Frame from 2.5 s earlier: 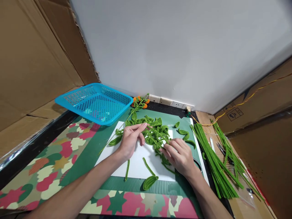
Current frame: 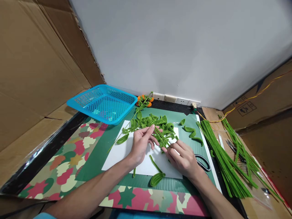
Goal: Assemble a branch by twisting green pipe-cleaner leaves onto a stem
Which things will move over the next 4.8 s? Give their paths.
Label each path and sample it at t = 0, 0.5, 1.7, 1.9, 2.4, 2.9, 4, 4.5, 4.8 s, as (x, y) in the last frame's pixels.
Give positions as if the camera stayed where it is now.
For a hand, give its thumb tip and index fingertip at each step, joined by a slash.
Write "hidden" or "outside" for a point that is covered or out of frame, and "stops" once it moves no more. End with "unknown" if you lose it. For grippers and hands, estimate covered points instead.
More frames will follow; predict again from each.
green pipe-cleaner bunch forming a leaf: (160, 138) (160, 138) (159, 134) (160, 135) (161, 134) (161, 134) (164, 129) (165, 127) (164, 126)
left hand: (156, 125)/(160, 129) (157, 126)/(159, 129) (156, 125)/(156, 127) (156, 125)/(156, 124) (156, 126)/(156, 126) (156, 126)/(156, 126) (154, 123)/(154, 120) (154, 124)/(151, 122) (154, 124)/(151, 121)
right hand: (165, 148)/(170, 158) (164, 148)/(168, 156) (169, 146)/(165, 149) (168, 148)/(164, 147) (170, 145)/(169, 140) (172, 142)/(169, 138) (179, 134)/(177, 134) (182, 131)/(179, 131) (183, 131)/(179, 131)

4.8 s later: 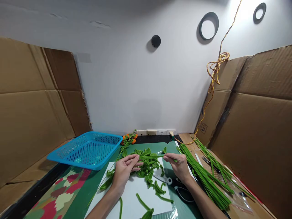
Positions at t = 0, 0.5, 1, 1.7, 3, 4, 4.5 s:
green pipe-cleaner bunch forming a leaf: (150, 156) (149, 156) (148, 158) (141, 165) (153, 170) (149, 168) (152, 166)
left hand: (141, 155)/(139, 156) (139, 156)/(137, 157) (139, 156)/(137, 153) (149, 163)/(148, 164) (153, 168)/(154, 179) (152, 165)/(151, 168) (154, 165)/(153, 170)
right hand: (165, 156)/(163, 158) (163, 155)/(162, 157) (162, 158)/(161, 159) (155, 170)/(154, 171) (155, 162)/(153, 163) (156, 165)/(157, 169) (162, 165)/(158, 166)

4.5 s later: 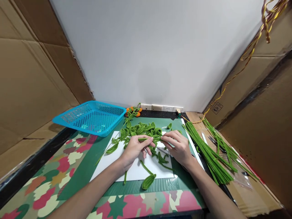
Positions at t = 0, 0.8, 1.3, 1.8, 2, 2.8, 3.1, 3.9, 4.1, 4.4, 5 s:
green pipe-cleaner bunch forming a leaf: (153, 139) (153, 141) (154, 142) (155, 143) (155, 143) (157, 145) (156, 145) (155, 144) (155, 143) (154, 143) (154, 148)
left hand: (155, 138)/(154, 143) (157, 140)/(156, 143) (159, 142)/(157, 145) (160, 145)/(159, 144) (158, 143)/(159, 144) (160, 145)/(160, 147) (159, 145)/(160, 146) (158, 142)/(157, 145) (158, 143)/(157, 144) (158, 144)/(158, 144) (158, 147)/(157, 153)
right hand: (164, 140)/(160, 140) (160, 142)/(159, 145) (161, 146)/(158, 148) (161, 145)/(160, 148) (161, 146)/(160, 147) (162, 146)/(161, 148) (161, 148)/(160, 148) (161, 145)/(158, 145) (161, 145)/(158, 145) (161, 146)/(158, 145) (161, 148)/(158, 149)

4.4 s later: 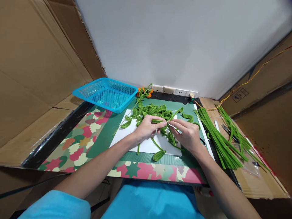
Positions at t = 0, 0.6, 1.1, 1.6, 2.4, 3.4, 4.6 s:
green pipe-cleaner bunch forming a leaf: (164, 122) (165, 126) (170, 129) (167, 121) (170, 125) (168, 125) (178, 121)
left hand: (168, 123)/(168, 123) (168, 126)/(167, 131) (167, 128)/(172, 130) (167, 122)/(167, 126) (170, 126)/(171, 128) (171, 127)/(168, 129) (175, 130)/(173, 126)
right hand: (171, 125)/(168, 124) (171, 127)/(168, 128) (169, 126)/(171, 132) (173, 127)/(168, 125) (173, 126)/(168, 127) (169, 125)/(172, 131) (180, 114)/(177, 119)

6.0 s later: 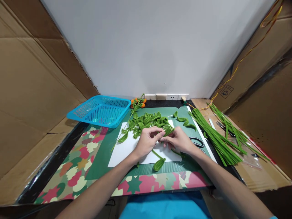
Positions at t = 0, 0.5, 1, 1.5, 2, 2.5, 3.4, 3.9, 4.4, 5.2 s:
green pipe-cleaner bunch forming a leaf: (166, 132) (166, 130) (165, 132) (161, 129) stops
left hand: (167, 132)/(167, 133) (168, 132)/(167, 132) (167, 130)/(164, 131) (165, 129)/(163, 130) (163, 128)/(161, 131) (165, 129)/(161, 133) (165, 128)/(160, 132) (166, 130)/(162, 135) (164, 128)/(162, 132) (168, 130)/(163, 132)
right hand: (159, 138)/(163, 145) (165, 130)/(169, 134) (170, 124)/(170, 121) (166, 126)/(166, 125) (163, 131)/(161, 129) (163, 131)/(161, 130) (164, 129)/(163, 127) (165, 127)/(167, 130) (164, 129)/(164, 128) (165, 132)/(163, 129)

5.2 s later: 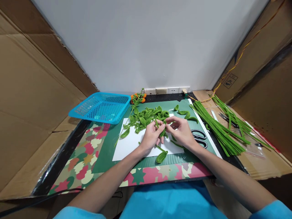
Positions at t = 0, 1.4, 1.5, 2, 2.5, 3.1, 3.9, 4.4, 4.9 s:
left hand: (168, 124)/(163, 126) (167, 124)/(164, 126) (165, 123)/(163, 125) (167, 123)/(163, 125) (167, 124)/(164, 125) (167, 125)/(165, 133) (167, 125)/(165, 133) (168, 127)/(167, 134) (169, 127)/(168, 136)
right hand: (165, 125)/(163, 123) (164, 127)/(166, 127) (164, 126)/(165, 125) (164, 126)/(164, 125) (165, 125)/(164, 121) (167, 125)/(166, 126) stops

